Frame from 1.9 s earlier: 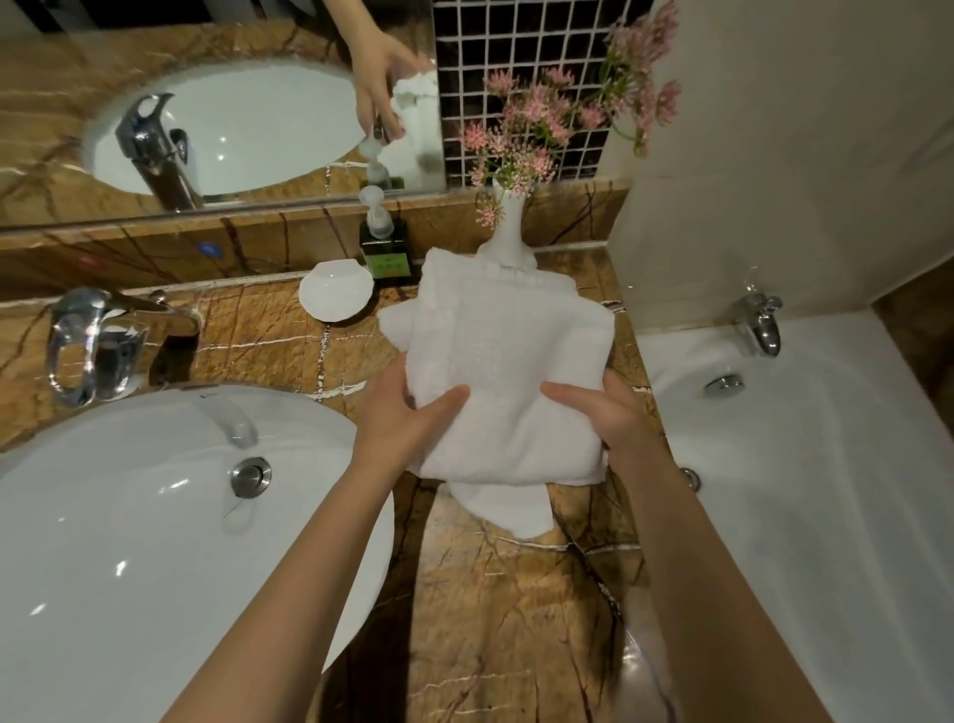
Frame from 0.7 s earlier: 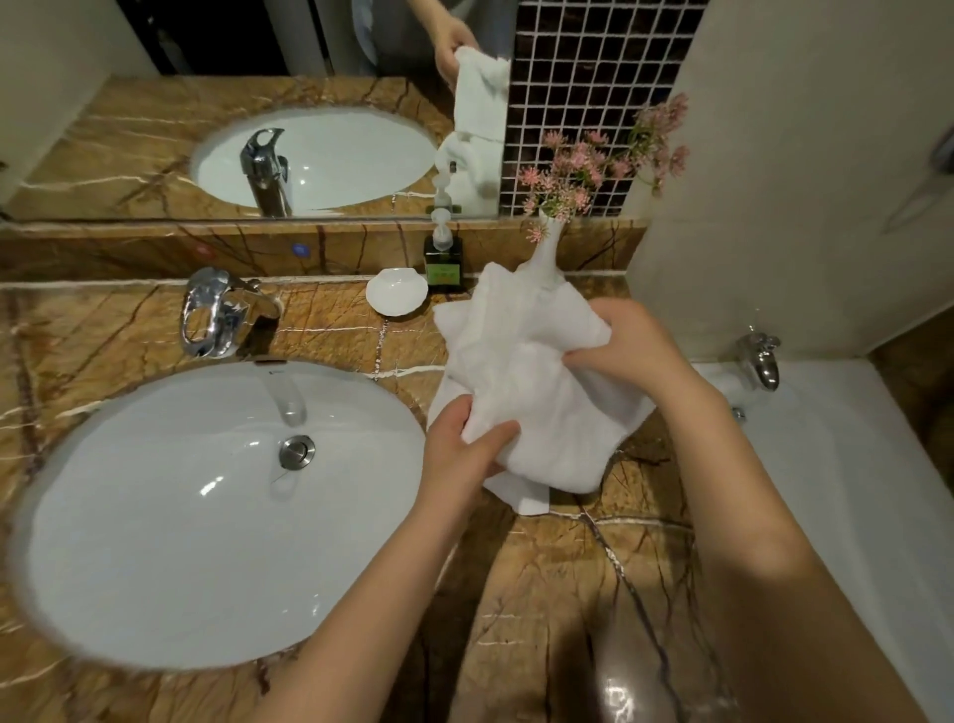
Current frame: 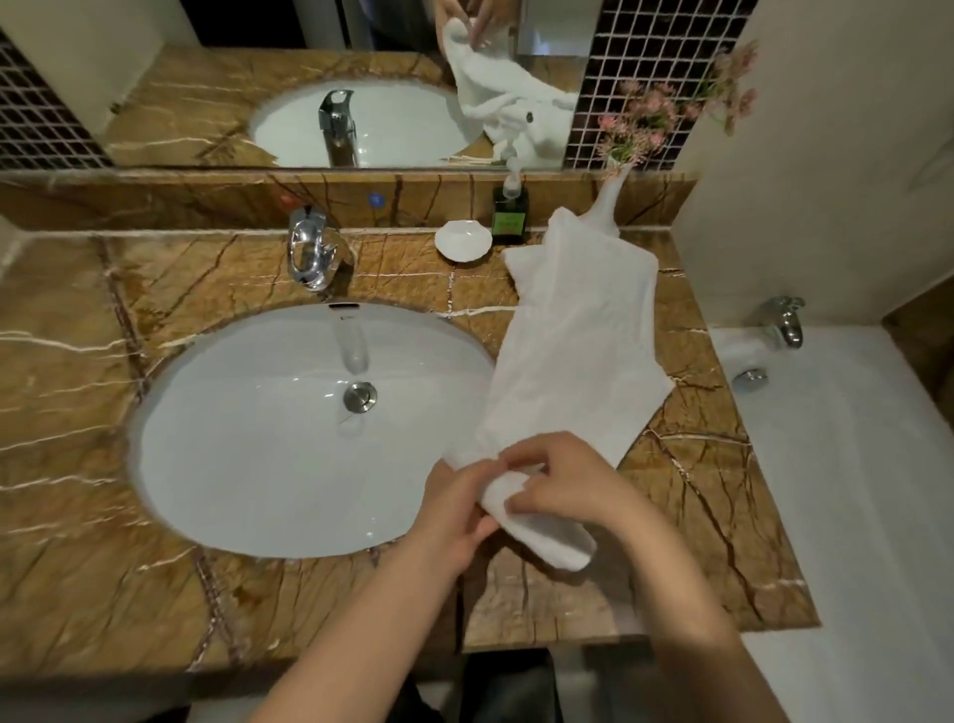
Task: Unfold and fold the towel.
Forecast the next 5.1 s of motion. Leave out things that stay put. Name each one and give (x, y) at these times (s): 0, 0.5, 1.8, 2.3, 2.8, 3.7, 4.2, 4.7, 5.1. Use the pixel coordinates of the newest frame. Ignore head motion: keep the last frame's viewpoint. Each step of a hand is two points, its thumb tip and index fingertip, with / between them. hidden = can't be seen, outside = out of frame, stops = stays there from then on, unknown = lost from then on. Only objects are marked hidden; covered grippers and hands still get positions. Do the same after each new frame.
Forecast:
white hand towel: (555, 425) (527, 456) (347, 590) (328, 593) (340, 613) (327, 597) (356, 592) (246, 538) (243, 580)
left hand: (510, 467)/(502, 449) (497, 464)/(507, 427) (234, 562)/(226, 517) (447, 563)/(423, 536) (353, 564)/(352, 543) (324, 472)/(337, 457) (450, 534)/(429, 507) (225, 427)/(234, 418) (136, 575)/(132, 539)
right hand: (509, 500)/(496, 460) (516, 426)/(509, 418) (376, 541)/(383, 505) (451, 534)/(476, 530) (413, 516)/(390, 514) (311, 568)/(340, 537) (336, 583)/(348, 561) (302, 543)/(265, 524) (349, 603)/(301, 589)

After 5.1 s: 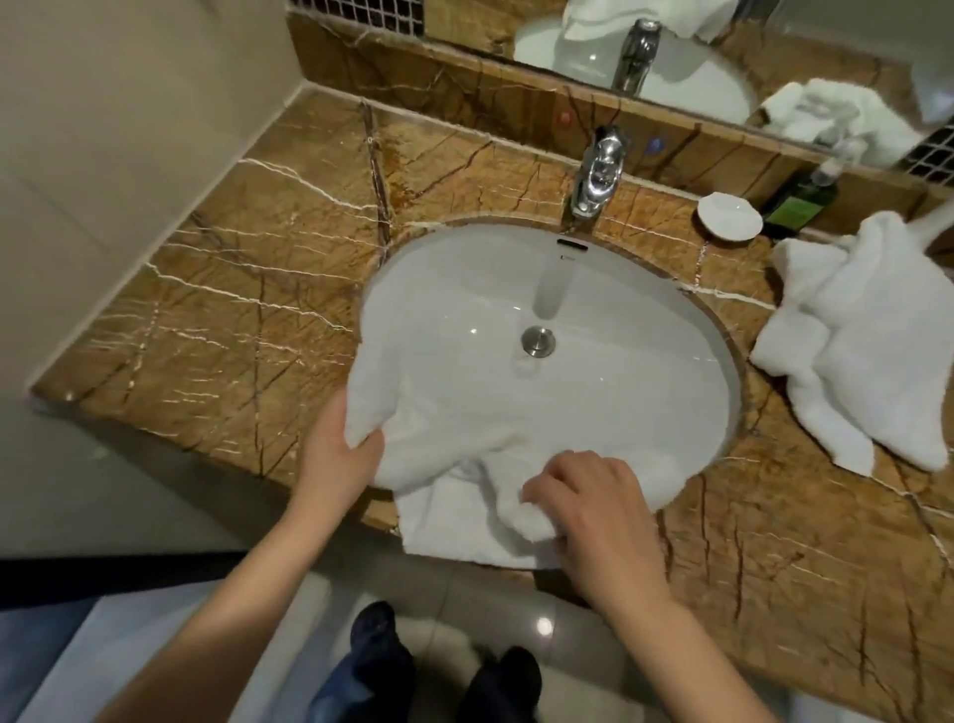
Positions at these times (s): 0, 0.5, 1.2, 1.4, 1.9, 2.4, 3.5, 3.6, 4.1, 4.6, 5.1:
white hand towel: (477, 470) (446, 485) (471, 487) (476, 492) (475, 491) (500, 500) (571, 522) (579, 519) (576, 521) (570, 522) (541, 517)
left hand: (380, 424)/(384, 390) (271, 445)/(266, 388) (457, 461)/(450, 428) (452, 450)/(450, 417) (657, 553)/(661, 515) (663, 558)/(665, 511) (781, 595)/(777, 547) (798, 548)/(788, 531) (806, 502)/(788, 491) (709, 535)/(705, 517) (710, 560)/(705, 518)
right hand: (571, 536)/(537, 503) (571, 527)/(553, 534) (703, 503)/(701, 517) (717, 560)/(700, 575) (712, 622)/(685, 545) (783, 665)/(756, 608) (829, 527)/(832, 525) (834, 526)/(842, 532) (865, 540)/(856, 547) (794, 545)/(781, 520) (771, 542)/(788, 503)

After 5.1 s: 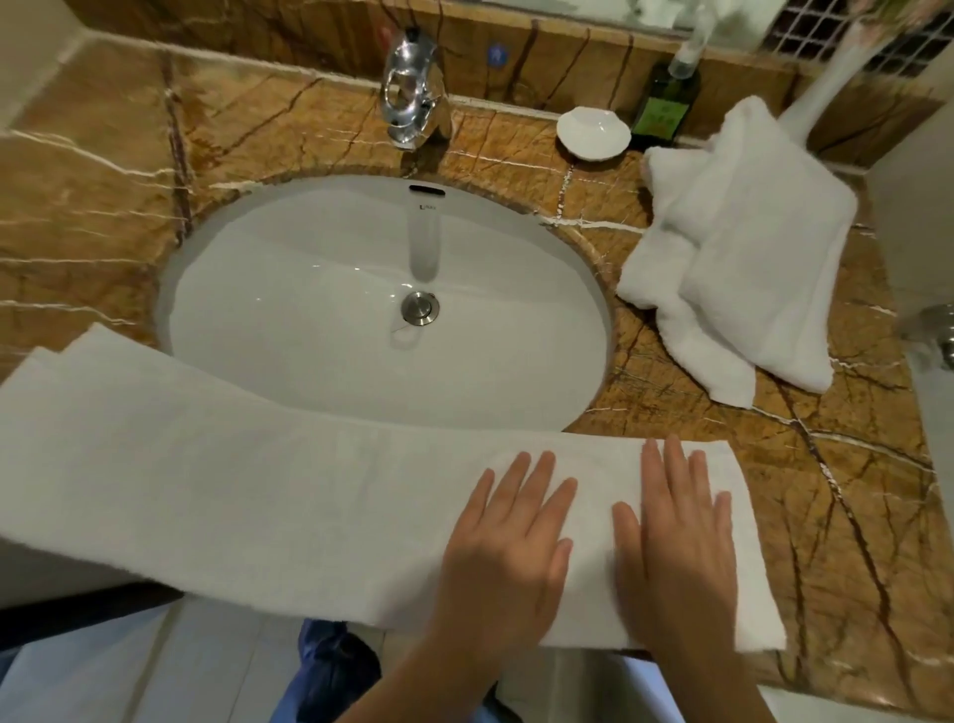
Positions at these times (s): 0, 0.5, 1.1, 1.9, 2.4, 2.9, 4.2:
white hand towel: (365, 514) (344, 513) (322, 509) (319, 514) (323, 510) (325, 510) (263, 496)
left hand: (558, 535)/(562, 484) (424, 502)/(420, 448) (337, 402)/(342, 419) (272, 443)/(281, 419) (284, 420)/(246, 407) (258, 395)/(214, 401) (56, 367)/(39, 357)
right hand: (629, 502)/(655, 453) (476, 507)/(501, 454) (349, 510)/(377, 448) (419, 491)/(462, 433) (437, 474)/(494, 430) (216, 484)/(263, 421) (49, 437)/(87, 396)

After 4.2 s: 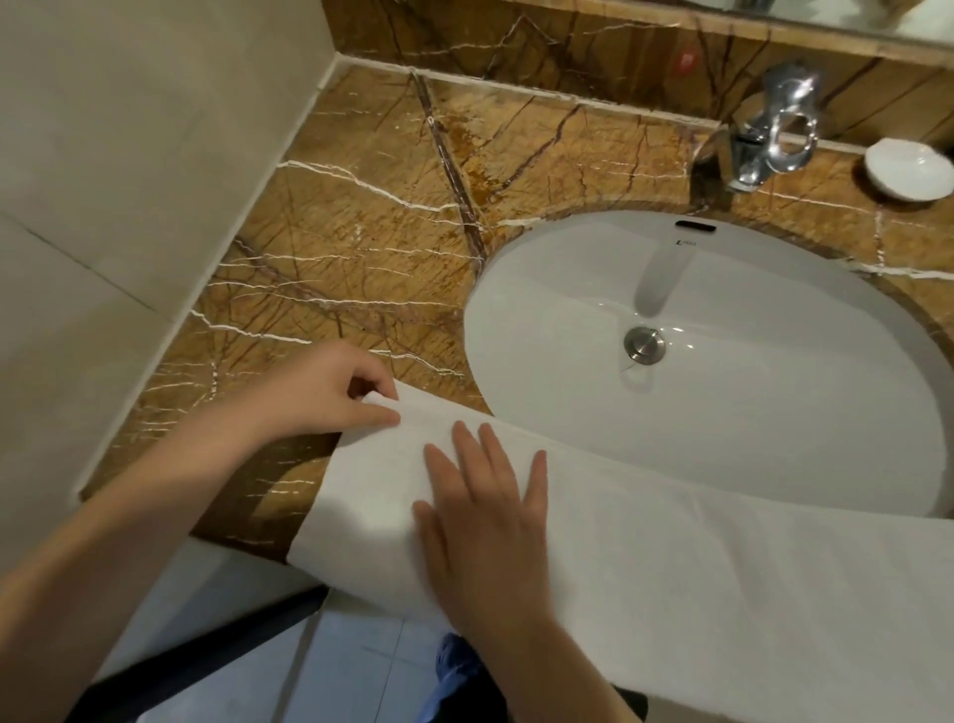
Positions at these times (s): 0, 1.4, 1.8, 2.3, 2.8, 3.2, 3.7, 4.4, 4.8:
white hand towel: (701, 596) (648, 576) (652, 573) (705, 592) (682, 586) (702, 585) (692, 583) stops
left hand: (402, 421)/(400, 413) (359, 418)/(374, 377) (423, 463)/(433, 413) (418, 461)/(420, 406) (415, 481)/(428, 419) (703, 572)/(683, 506) (750, 600)/(723, 519) (888, 625)/(810, 549) (873, 610)/(793, 530)
right hand: (426, 504)/(433, 454) (380, 394)/(392, 385) (476, 496)/(493, 442) (531, 514)/(563, 462) (681, 570)/(690, 519) (868, 604)/(846, 541) (893, 616)/(890, 553) outside outside

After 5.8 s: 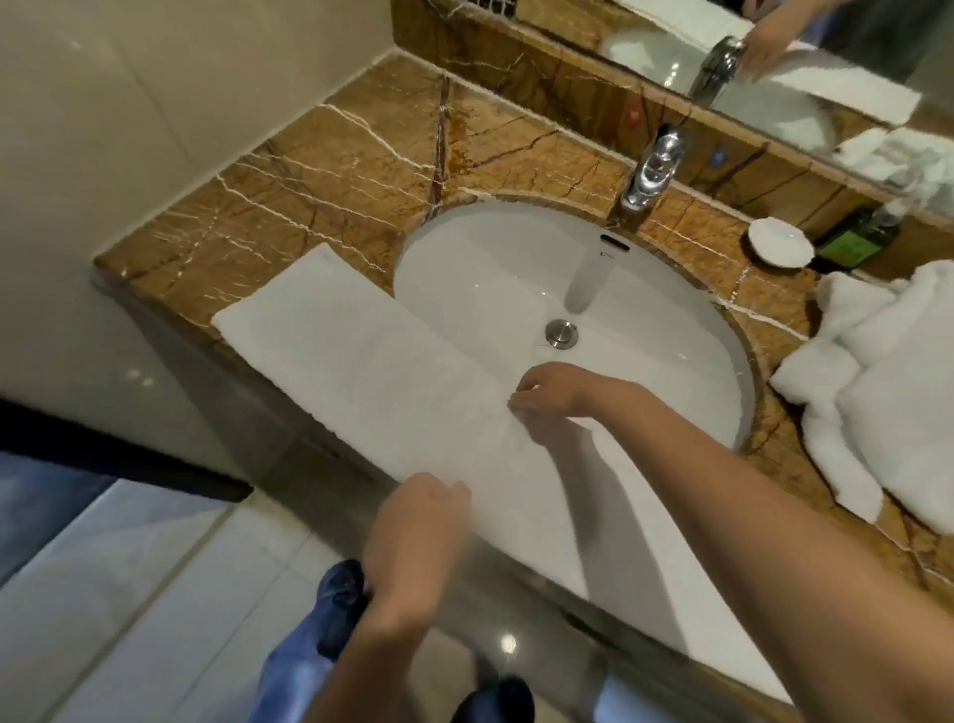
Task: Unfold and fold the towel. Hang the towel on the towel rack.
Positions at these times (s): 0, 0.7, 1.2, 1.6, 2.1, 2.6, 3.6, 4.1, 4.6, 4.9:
white hand towel: (480, 455) (504, 443) (550, 453) (452, 332) outside hidden hidden hidden hidden hidden
left hand: (452, 482)/(447, 517) (469, 478)/(461, 475) (422, 382)/(404, 357) (237, 154)/(180, 87) unknown
right hand: (515, 400)/(522, 406) (516, 399)/(543, 397) (498, 294)/(525, 302) (477, 74)/(524, 94) outside unknown

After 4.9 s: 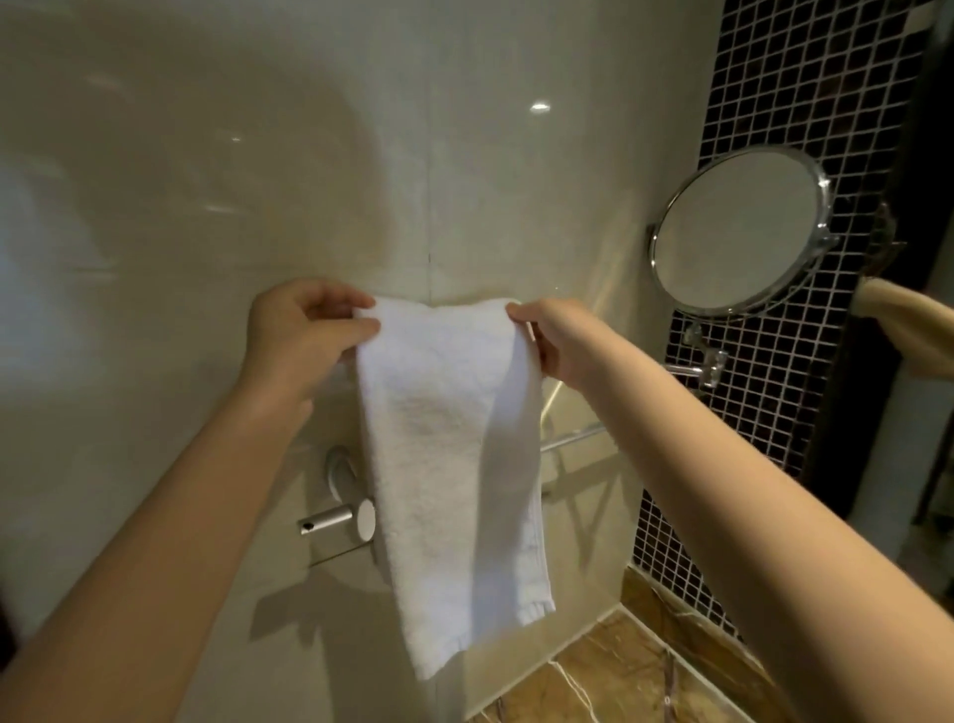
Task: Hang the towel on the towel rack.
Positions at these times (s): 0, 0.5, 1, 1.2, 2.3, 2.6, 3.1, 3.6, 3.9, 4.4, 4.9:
white hand towel: (455, 477) (449, 568) (464, 585) (477, 604) (468, 589) (467, 582) (466, 584) (464, 583) (462, 585) (459, 576) (456, 574)
left hand: (375, 325)/(369, 301) (386, 442)/(388, 421) (394, 476)/(414, 462) (418, 472)/(419, 455) (411, 531)/(410, 541) (411, 536)/(411, 570) (416, 578)/(403, 617) (417, 599)/(421, 634) (422, 619)/(417, 652) (429, 656)/(425, 675) (432, 679)/(419, 716)
right hand: (505, 317)/(508, 323) (501, 417)/(514, 424) (505, 441)/(517, 453) (498, 447)/(490, 430) (498, 490)/(489, 485) (503, 494)/(499, 515) (512, 537)/(526, 568) (515, 565)/(524, 590) (518, 587)/(515, 591) (513, 613)/(513, 609) (517, 624)/(527, 651)

